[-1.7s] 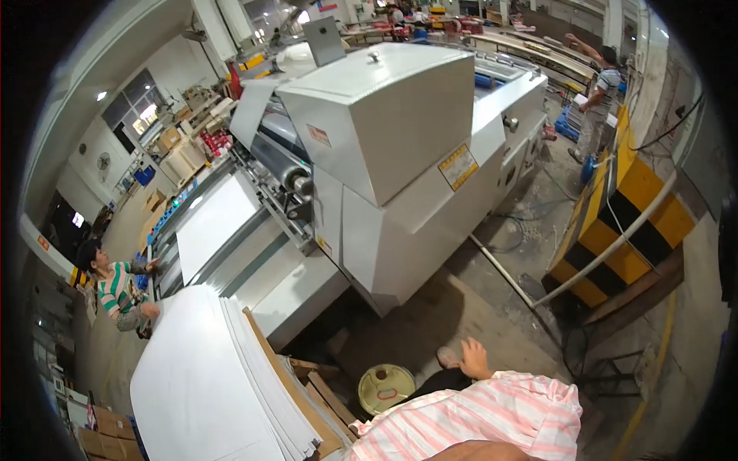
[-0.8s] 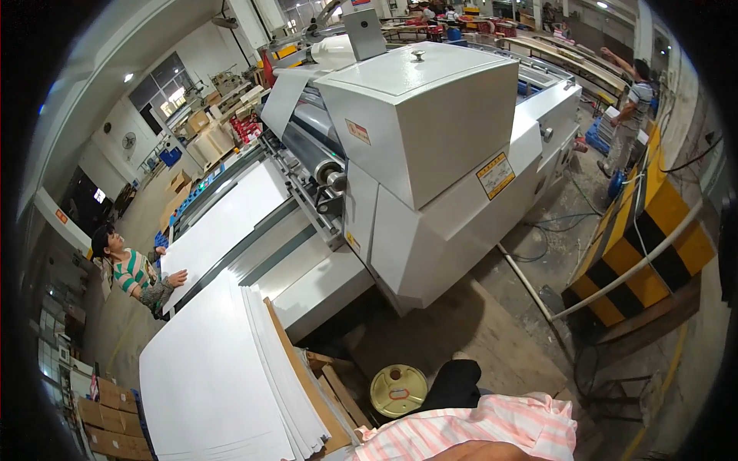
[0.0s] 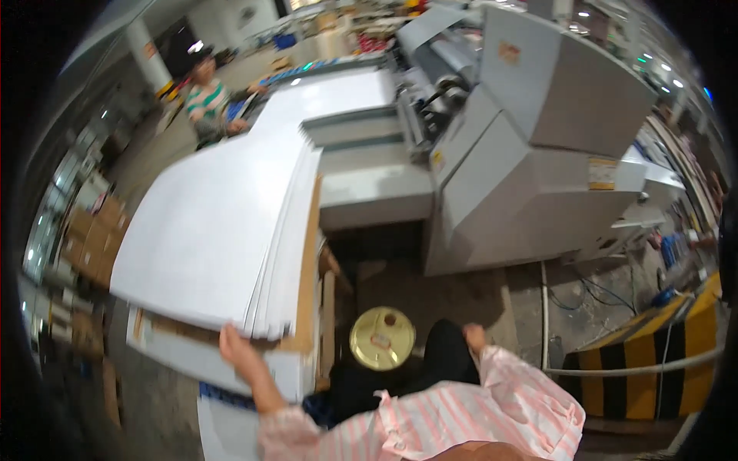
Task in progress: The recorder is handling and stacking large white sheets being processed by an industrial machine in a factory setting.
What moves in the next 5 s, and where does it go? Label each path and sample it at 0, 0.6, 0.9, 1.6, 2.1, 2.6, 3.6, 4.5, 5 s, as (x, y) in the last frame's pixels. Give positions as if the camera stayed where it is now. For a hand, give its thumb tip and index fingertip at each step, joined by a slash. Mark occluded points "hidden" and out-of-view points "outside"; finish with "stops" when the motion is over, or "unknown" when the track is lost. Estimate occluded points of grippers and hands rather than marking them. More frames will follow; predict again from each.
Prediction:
bunch of large white sheets: (213, 225) (215, 243) (216, 241) (186, 257) (179, 255) (181, 256) (175, 261) (173, 266) (164, 253)
left hand: (226, 326)/(232, 321) (224, 295)/(229, 291) (224, 295)/(229, 292) (235, 304)/(238, 305) (241, 304)/(239, 303) (236, 308)/(238, 308) (236, 309)/(235, 300) (230, 309)/(215, 311) (247, 309)/(254, 309)
right hand: (465, 327)/(464, 330) (439, 301)/(435, 301) (424, 301)/(421, 301) (283, 220)/(280, 216) (246, 280)/(247, 270) (251, 276)/(250, 266) (249, 303)/(241, 296) (234, 300)/(222, 294) (212, 285)/(211, 277)

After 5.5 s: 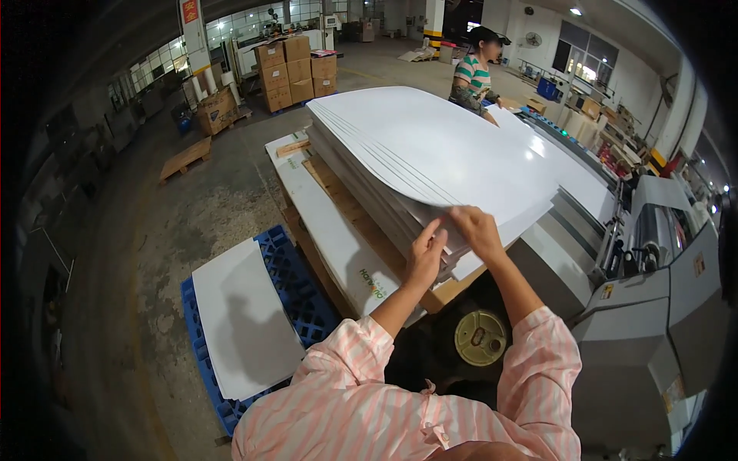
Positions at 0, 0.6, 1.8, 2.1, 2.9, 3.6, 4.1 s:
bunch of large white sheets: (434, 148) (428, 151) (432, 152) (431, 151) (428, 152) (424, 140) (444, 168)
left hand: (443, 234)/(442, 223) (425, 230)/(404, 215) (435, 228)/(439, 238) (435, 232)/(439, 236) (438, 231)/(440, 240) (433, 238)/(437, 229) (429, 220)/(432, 216)
right hand: (455, 212)/(455, 209) (455, 235)/(442, 220) (455, 227)/(450, 220) (462, 236)/(453, 224) (460, 233)/(448, 218) (463, 194)/(460, 191) (449, 236)/(439, 221)

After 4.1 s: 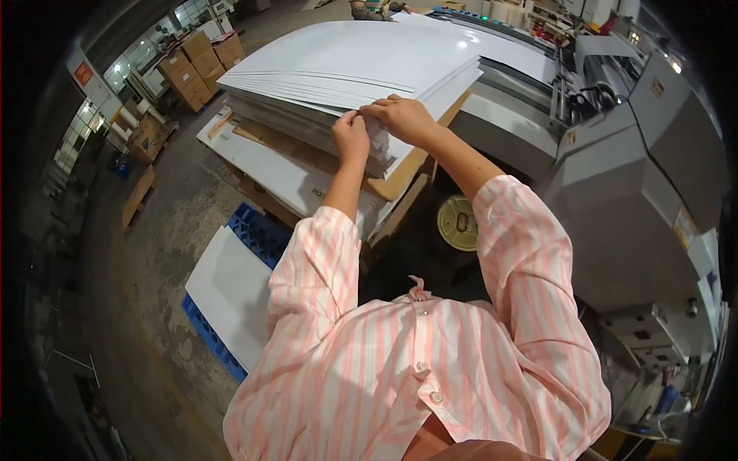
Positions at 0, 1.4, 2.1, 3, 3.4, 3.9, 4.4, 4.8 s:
bunch of large white sheets: (352, 63) (339, 56) (373, 51) (363, 45) (376, 38) (374, 45) (359, 34) (341, 53)
left hand: (358, 116)/(361, 113) (350, 115)/(345, 116) (346, 125)/(337, 119) (352, 115)/(338, 113) (355, 122)/(359, 123) (353, 125)/(357, 124) (360, 132)/(362, 123) (350, 126)/(333, 122)
right hand: (381, 121)/(365, 112) (381, 115)/(371, 104) (376, 113)/(369, 108) (377, 94)/(373, 87) (367, 88)/(374, 93) (381, 119)/(361, 108) (356, 63)/(364, 72) (385, 117)/(371, 111)

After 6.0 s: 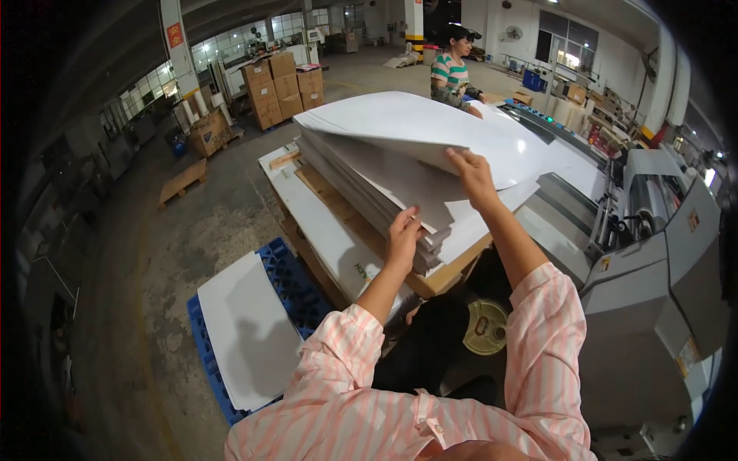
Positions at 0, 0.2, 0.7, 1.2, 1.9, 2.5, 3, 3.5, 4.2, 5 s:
bunch of large white sheets: (422, 129) (417, 140) (416, 147) (417, 147) (420, 129) (412, 141) (410, 149) (411, 151) (413, 153) (431, 153)
left hand: (417, 218)/(421, 212) (419, 220)/(424, 213) (413, 212)/(414, 205) (414, 210)/(417, 206) (422, 220)/(427, 226) (427, 220)/(428, 213) (424, 219)/(430, 225) (427, 220)/(431, 228) (426, 222)/(430, 231) (419, 221)/(426, 226)
right hand: (447, 160)/(446, 166) (439, 193)/(437, 189) (445, 216)/(432, 206) (436, 211)/(435, 201) (450, 162)/(448, 166) (443, 186)/(441, 188) (440, 210)/(435, 209) (446, 201)/(443, 200) (440, 197)/(438, 195) (427, 288)/(439, 266)

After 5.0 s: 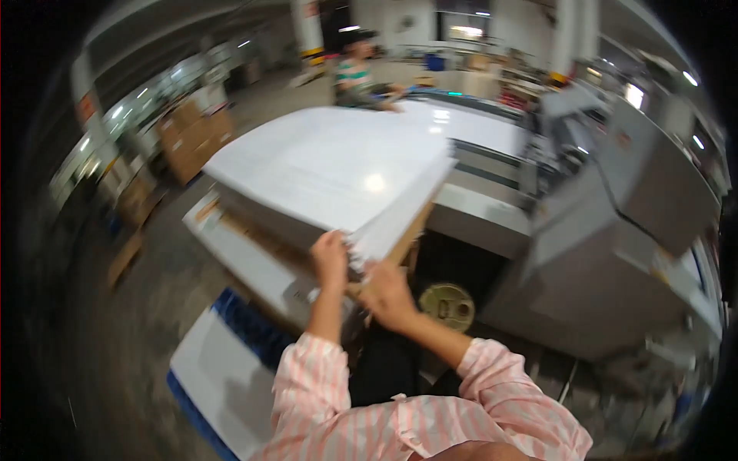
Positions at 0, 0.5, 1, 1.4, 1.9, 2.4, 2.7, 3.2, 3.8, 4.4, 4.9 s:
bunch of large white sheets: (332, 164) (353, 167) (350, 164) (361, 166) (348, 164) (330, 166) (321, 169) (315, 169) (308, 169) (312, 161) (302, 149)
left hand: (339, 233)/(348, 235) (323, 219)/(328, 225) (317, 216)/(321, 223) (321, 224)/(327, 228) (338, 231)/(344, 233) (340, 233)/(349, 241) (338, 233)/(347, 242) (344, 234)/(350, 246) (345, 229)/(348, 224) (332, 226)/(320, 224) (345, 230)/(351, 237)
right hand: (367, 295)/(370, 270) (373, 375)/(370, 366) (374, 373)/(372, 368) (359, 337)/(359, 333) (372, 307)/(368, 303) (363, 309)/(359, 308) (387, 233)/(386, 229) (363, 199)/(363, 195) (354, 226)/(348, 214) (353, 203)/(353, 199) (352, 154)/(353, 168)

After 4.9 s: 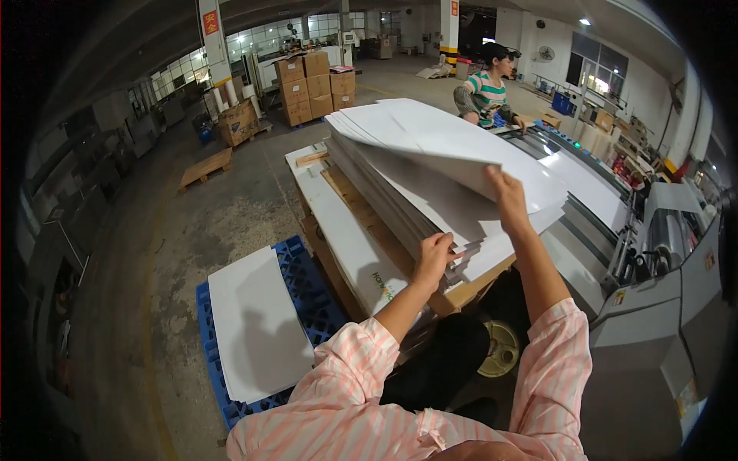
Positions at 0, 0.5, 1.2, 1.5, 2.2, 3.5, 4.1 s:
bunch of large white sheets: (444, 143) (445, 160) (439, 160) (449, 162) stops
left hand: (453, 236)/(456, 245) (457, 238)/(460, 241) (452, 244)/(434, 226) (451, 239)/(449, 230) (446, 226)/(450, 233) (452, 261)/(454, 243) (428, 222)/(430, 217)
right hand: (489, 169)/(483, 182) (468, 225)/(465, 217) (469, 230)/(465, 222) (477, 232)/(463, 218) (466, 209)/(464, 208) (471, 229)/(466, 223) (466, 227)/(462, 221)

